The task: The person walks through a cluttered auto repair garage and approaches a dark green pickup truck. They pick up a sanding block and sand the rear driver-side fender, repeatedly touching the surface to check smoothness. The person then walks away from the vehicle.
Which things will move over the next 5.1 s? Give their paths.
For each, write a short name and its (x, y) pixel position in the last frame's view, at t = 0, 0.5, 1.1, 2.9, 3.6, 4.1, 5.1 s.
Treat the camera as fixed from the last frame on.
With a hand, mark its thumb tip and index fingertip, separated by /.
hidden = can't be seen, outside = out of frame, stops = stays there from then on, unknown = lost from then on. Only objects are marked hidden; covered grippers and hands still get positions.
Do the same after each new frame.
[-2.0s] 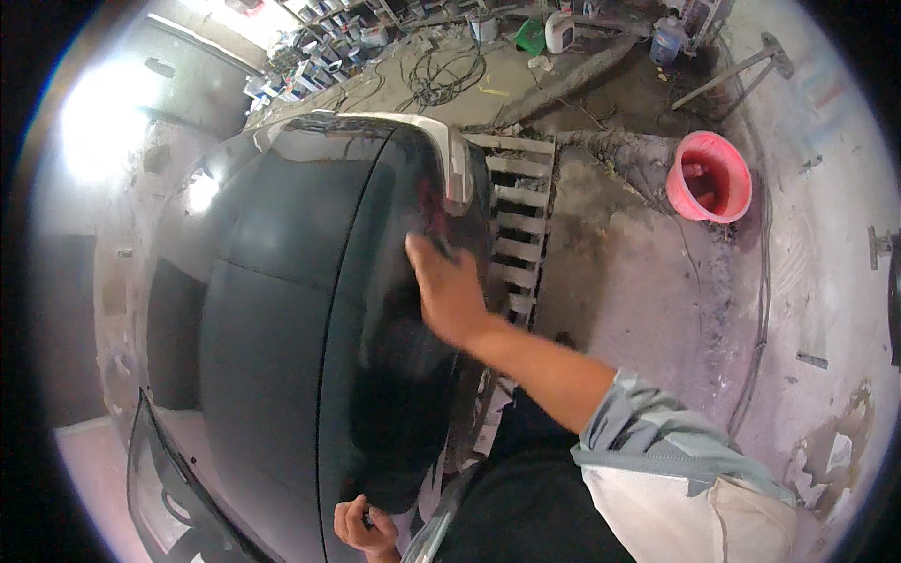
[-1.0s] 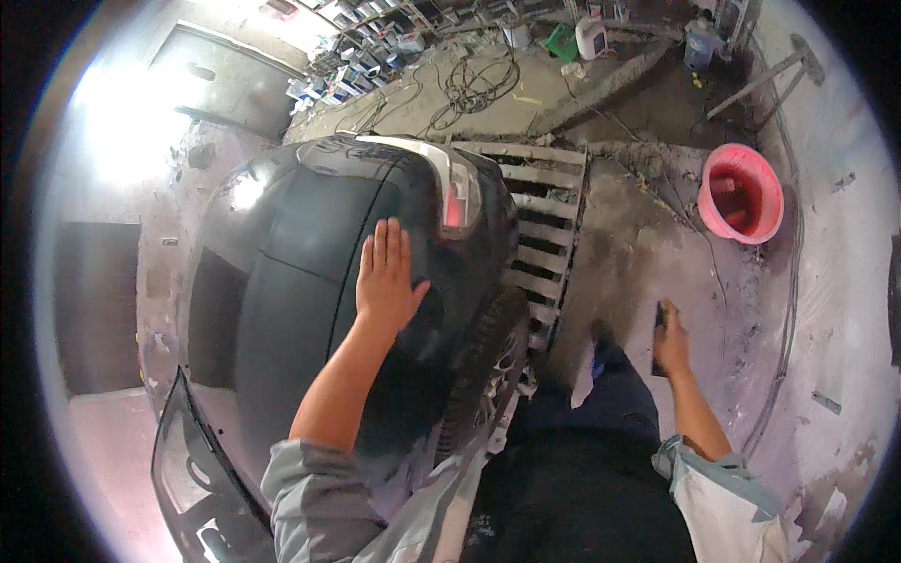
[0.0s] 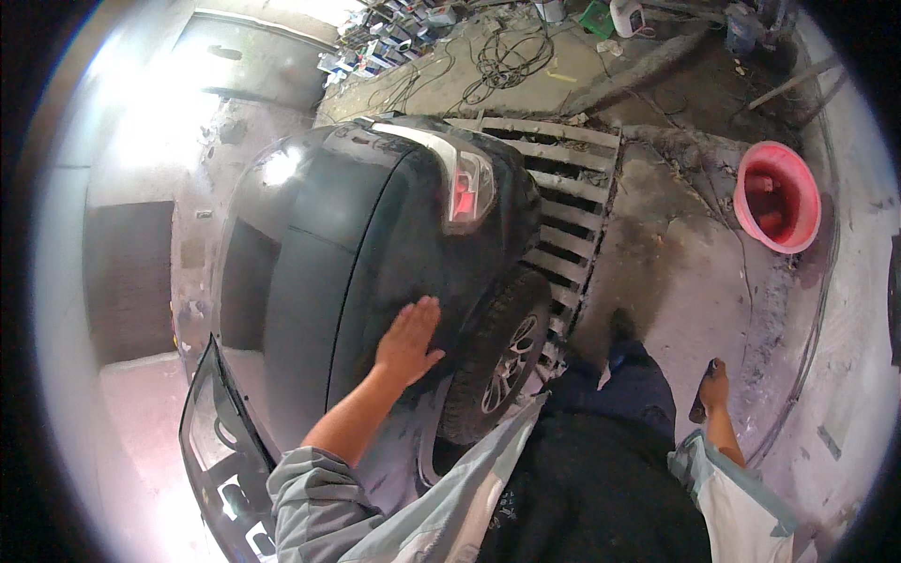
folded dark grey sandpaper sheet: (701, 394) (705, 391) (702, 395) (407, 277) (402, 260) (401, 286) (481, 220)
left hand: (442, 354)/(434, 308) (436, 309)/(414, 264) (425, 268)/(397, 226) (395, 402)/(366, 356) (393, 400)/(365, 356) stops
right hand: (710, 377)/(715, 358) (713, 371)/(717, 353) (707, 376)/(712, 360) (400, 306)/(377, 285) (389, 293)/(373, 267) (387, 320)/(371, 294) (477, 244)/(460, 207)

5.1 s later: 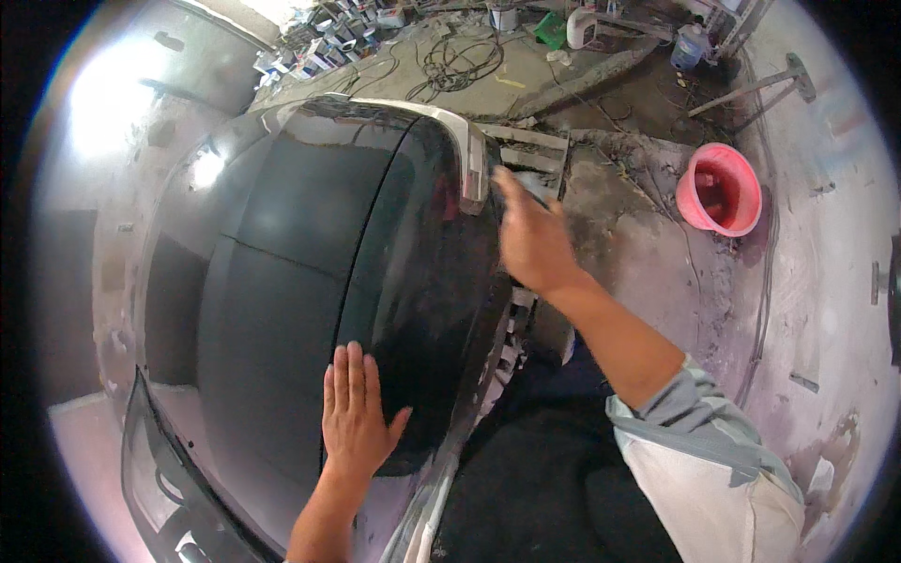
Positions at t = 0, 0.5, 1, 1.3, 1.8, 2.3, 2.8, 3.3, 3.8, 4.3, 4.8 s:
folded dark grey sandpaper sheet: (524, 189) (650, 310) (686, 323) (688, 319) (692, 330) (683, 321) (694, 338) (688, 352) (699, 370) (690, 354) (718, 326)
left hand: (403, 411)/(368, 357) (465, 244)/(445, 188) (446, 246)/(413, 191) (486, 325)/(467, 275) (478, 267)/(459, 217) (418, 326)/(388, 277) (479, 309)/(454, 262) (438, 281)/(407, 225) (462, 309)/(445, 260) (421, 371)/(381, 332) (504, 285)/(477, 245)
right hand: (514, 217)/(503, 172) (654, 305)/(653, 274) (688, 308)/(687, 287) (690, 304)/(686, 281) (693, 313)/(689, 294) (683, 304)/(677, 288) (691, 319)/(686, 303) (684, 333)/(681, 320) (698, 353)/(695, 337) (688, 338)/(686, 326) (717, 310)/(712, 297)

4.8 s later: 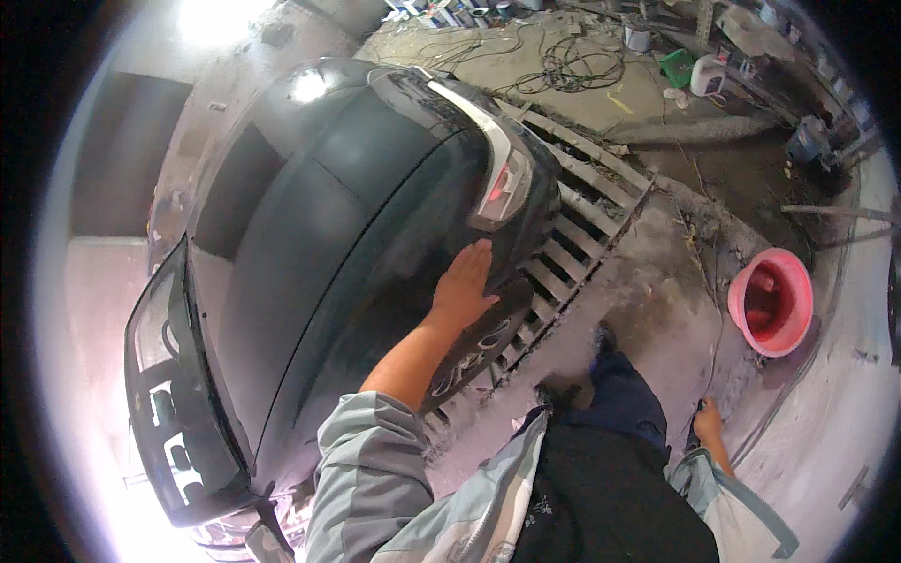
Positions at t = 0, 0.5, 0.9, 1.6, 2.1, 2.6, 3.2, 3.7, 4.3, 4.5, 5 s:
folded dark grey sandpaper sheet: (694, 428) (684, 380) (703, 407) (702, 361) (684, 322) (618, 334) hidden hidden hidden hidden hidden
left hand: (496, 297)/(487, 252) (388, 323)/(349, 293) (484, 216)/(449, 178) (427, 327)/(401, 297) (519, 488)/(514, 485) (525, 498)/(528, 497) (551, 541)/(560, 540) (536, 550)/(538, 552) (508, 560)/(510, 557) (500, 555)/(504, 552) outside
right hand: (701, 412)/(703, 397) (687, 361)/(686, 345) (705, 392)/(705, 378) (704, 348)/(702, 336) (675, 321)/(673, 310) (614, 336)/(604, 319) (539, 360)/(533, 349) (445, 430)/(440, 425) (423, 471)/(418, 461) (422, 469)/(417, 460) (391, 501)/(391, 495)

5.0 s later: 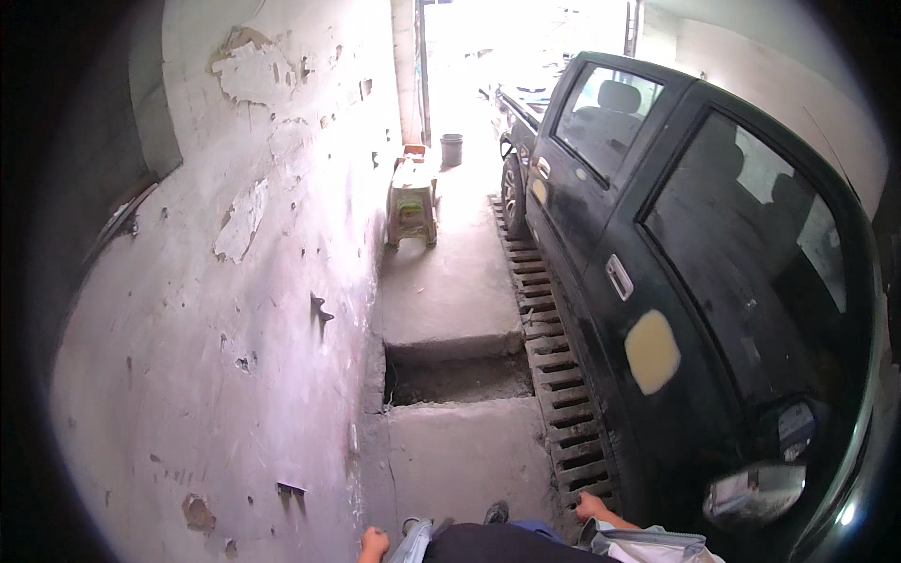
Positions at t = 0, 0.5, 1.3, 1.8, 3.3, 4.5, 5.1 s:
folded dark grey sandpaper sheet: hidden hidden hidden (464, 191) (419, 183) hidden hidden
left hand: (384, 535)/(380, 533) (389, 480)/(389, 483) (403, 291)/(403, 293) (441, 203)/(441, 209) (428, 189)/(429, 196) (441, 184)/(440, 187) (432, 219)/(432, 222)
right hand: (576, 508)/(578, 499) (574, 459)/(581, 452) (532, 303)/(542, 298) (471, 186)/(472, 185) (507, 177)/(508, 180) (494, 168)/(491, 171) (483, 179)/(484, 182)

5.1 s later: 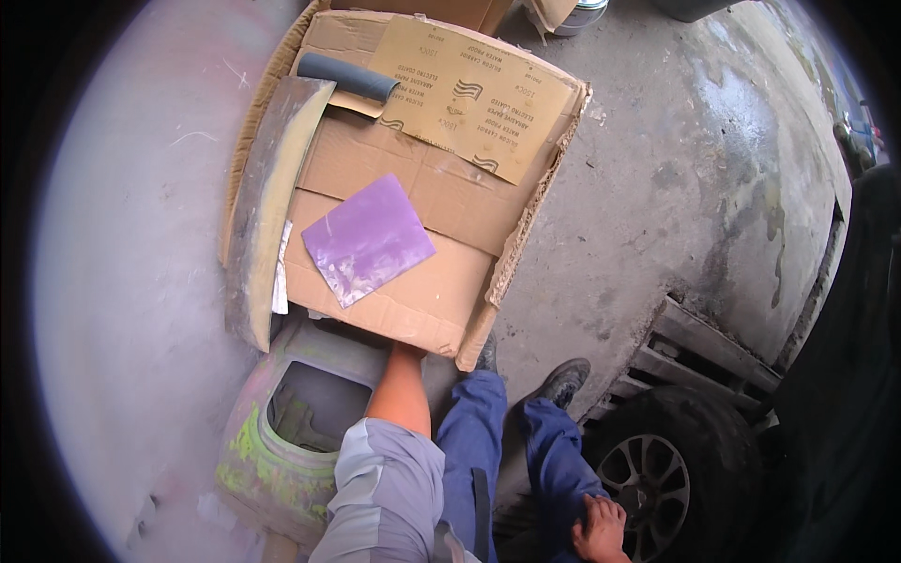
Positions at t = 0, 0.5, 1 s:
folded dark grey sandpaper sheet: hidden (420, 366) (347, 342)
left hand: (421, 303)/(423, 300) (435, 389)/(429, 380) (387, 436)/(373, 383)
right hand: (578, 524)/(589, 498) (573, 531)/(577, 510) (614, 548)/(620, 522)

